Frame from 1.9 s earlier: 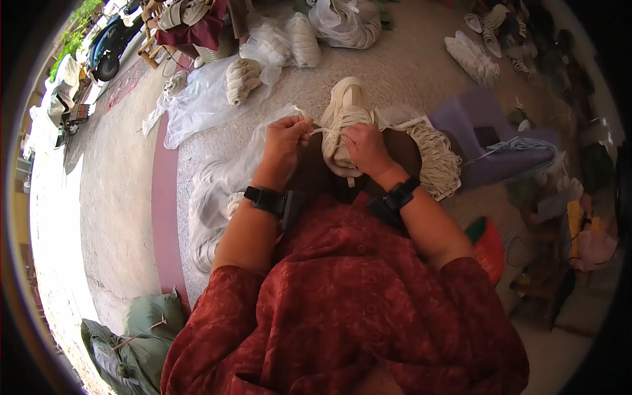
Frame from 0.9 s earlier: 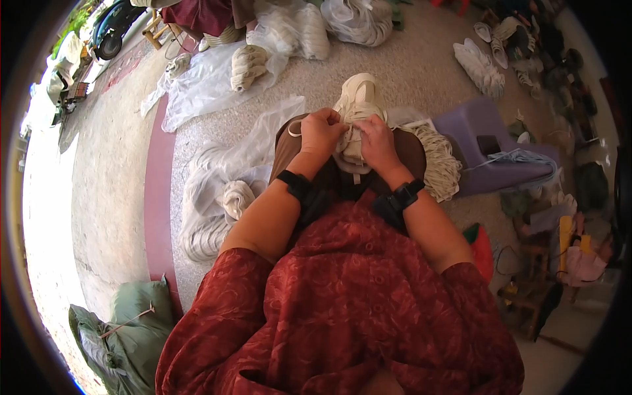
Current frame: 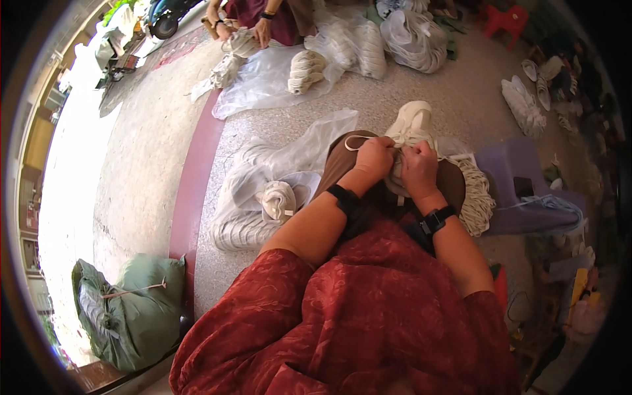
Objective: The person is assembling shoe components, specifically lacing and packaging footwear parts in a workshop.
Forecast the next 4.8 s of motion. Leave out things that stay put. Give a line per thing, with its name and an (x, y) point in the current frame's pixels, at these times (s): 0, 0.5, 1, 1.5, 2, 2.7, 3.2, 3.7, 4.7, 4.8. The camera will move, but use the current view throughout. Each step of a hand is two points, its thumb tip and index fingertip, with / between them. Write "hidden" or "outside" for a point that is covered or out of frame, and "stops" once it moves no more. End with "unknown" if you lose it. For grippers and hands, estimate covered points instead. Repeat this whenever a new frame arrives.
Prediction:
cream shoelace: (399, 144) (408, 156) (419, 174) (409, 157) (405, 155) (408, 156) (410, 155) (408, 156) (407, 156) (412, 158)
left hand: (393, 149)/(391, 146) (395, 151)/(389, 152) (406, 159)/(402, 158) (286, 156)/(283, 155) (275, 167)/(281, 161) (390, 145)/(390, 139) (396, 142)/(396, 150) (334, 130)/(330, 132) (316, 156)/(315, 159) (365, 170)/(362, 172)
right hand: (404, 155)/(405, 156) (436, 172)/(436, 176) (452, 183)/(449, 189) (482, 215)/(481, 216) (476, 224)/(478, 218) (434, 157)/(430, 154) (433, 150)/(427, 157) (486, 188)/(488, 186) (457, 204)/(458, 209) (437, 194)/(437, 200)

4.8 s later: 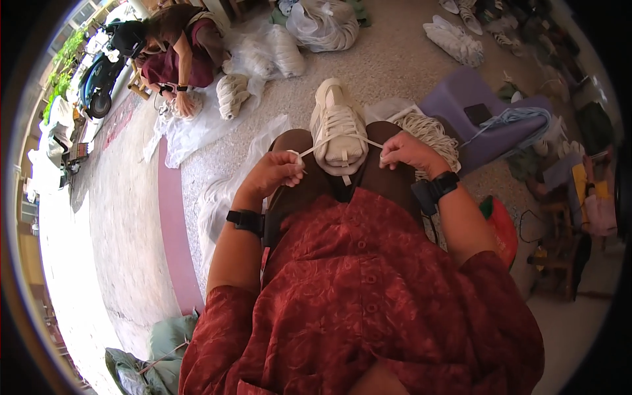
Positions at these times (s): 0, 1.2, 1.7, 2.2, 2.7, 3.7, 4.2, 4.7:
cream shoelace: (342, 134) (336, 124) (338, 123) (336, 123) (330, 125) (328, 125) (356, 156) (363, 148)
left hand: (301, 165)/(300, 168) (316, 139)/(313, 144) (317, 136)/(317, 141) (324, 136)/(319, 139) (330, 145)/(322, 147) (317, 147)/(318, 146) (347, 145)/(346, 140) (339, 150)/(337, 148)
right hand: (383, 158)/(386, 163) (358, 131)/(363, 132) (365, 135)/(366, 134) (341, 144)/(339, 144) (337, 142)/(335, 140) (324, 149)/(325, 145) (400, 182)/(403, 182) (416, 145)/(413, 149)

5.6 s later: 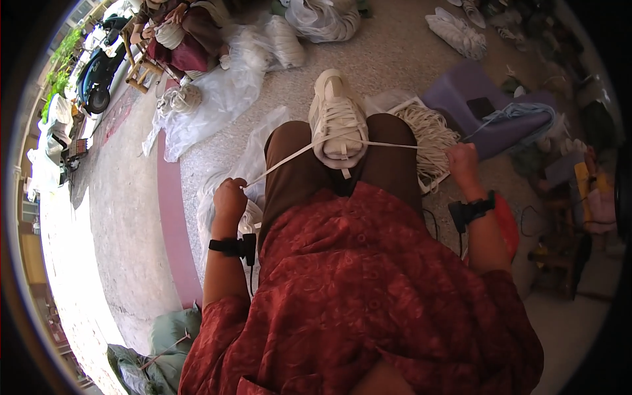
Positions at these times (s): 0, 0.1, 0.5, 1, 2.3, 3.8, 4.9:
cream shoelace: (340, 136) (340, 135) (337, 129) (345, 117) (346, 121) (332, 122) (339, 121)
left hand: (240, 189)/(244, 185) (239, 191)/(244, 189) (273, 172)/(275, 173) (362, 144)/(360, 141) (363, 142)/(360, 136) (328, 131)/(322, 134) (323, 140)/(312, 121)
right hand: (448, 152)/(450, 153) (454, 147)/(458, 151) (403, 131)/(405, 136) (374, 127)/(381, 133) (369, 133)/(372, 136) (340, 145)/(336, 135) (351, 178)/(350, 174)

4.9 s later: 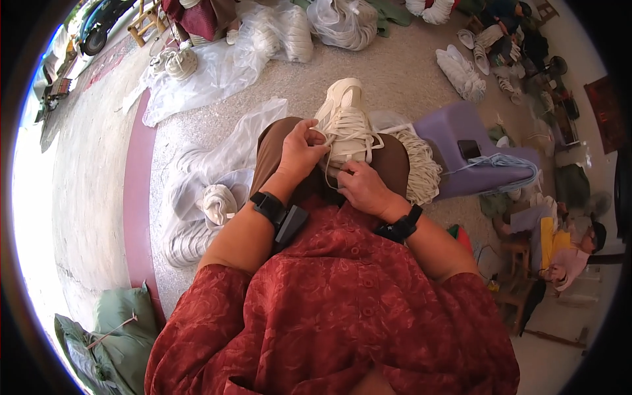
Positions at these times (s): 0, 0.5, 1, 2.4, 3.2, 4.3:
stack of laced cream shoe uppers: (346, 128) (349, 130) (358, 123) (358, 129) (415, 146) (430, 92)
left hand: (325, 146)/(317, 124) (301, 127)/(299, 116) (335, 143)/(334, 139) (311, 125)/(325, 124) (394, 128)/(391, 106) (326, 148)/(326, 143)
right hand: (343, 190)/(343, 187) (364, 171)/(365, 165) (395, 153)/(396, 138) (357, 167)/(358, 150) (383, 201)/(397, 161) (446, 106)/(443, 96)

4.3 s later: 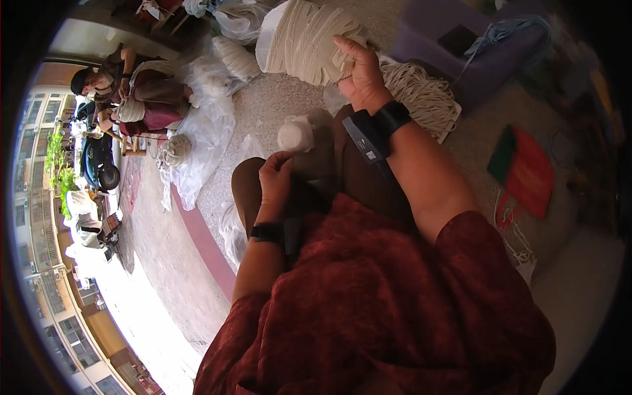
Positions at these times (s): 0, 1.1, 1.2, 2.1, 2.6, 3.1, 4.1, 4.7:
stack of laced cream shoe uppers: (311, 41) (487, 213) (485, 212) (487, 210) (490, 206) hidden hidden hidden
bundle of unlaced cream shoe uppers: hidden hidden hidden hidden hidden hidden (246, 251) (177, 282)
left hand: (289, 161)/(288, 155) (293, 182)/(293, 184) (293, 182)/(293, 184) (297, 188)/(299, 189) (294, 179)/(295, 180) (230, 171)/(233, 170) (280, 244)/(271, 243) (210, 270)/(204, 260)
right hand: (339, 38)/(334, 26) (467, 232)/(470, 225) (466, 232)/(469, 225) (469, 235)/(471, 228) (470, 226)/(470, 224) (447, 179)/(450, 175) (267, 158)/(267, 157) (212, 251)/(209, 243)

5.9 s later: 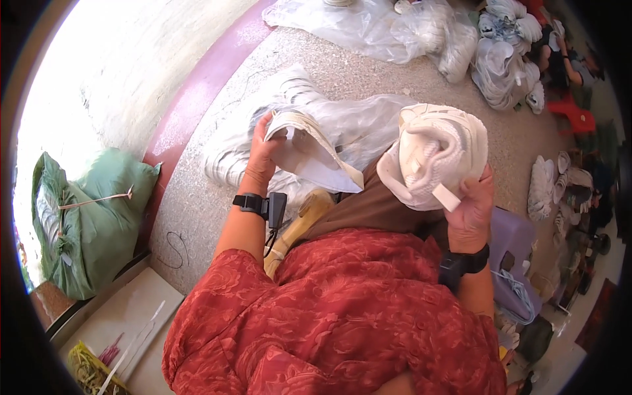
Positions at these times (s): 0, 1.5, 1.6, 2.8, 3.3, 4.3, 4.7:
bundle of unlaced cream shoe uppers: (433, 158) (450, 178) (451, 178) (451, 178) (453, 177) (453, 179) (448, 176)
single shoe upper with white lining: (311, 150) (273, 129) (273, 129) hidden hidden hidden hidden
clear plastic bag of shoe uppers: (326, 126) (327, 129) (328, 128) (319, 125) (299, 122) (297, 122) (294, 127)
left hand: (282, 138)/(276, 117) (321, 162)/(325, 154) (319, 162)/(323, 153) (305, 146)/(301, 140) (250, 108)/(246, 108) (258, 117)/(250, 116) (255, 137)/(251, 138)
right hand: (468, 179)/(462, 140) (460, 206)/(460, 172) (461, 207)/(461, 173) (460, 209)/(461, 172) (464, 209)/(460, 171) (462, 207)/(456, 175) (462, 204)/(456, 177)

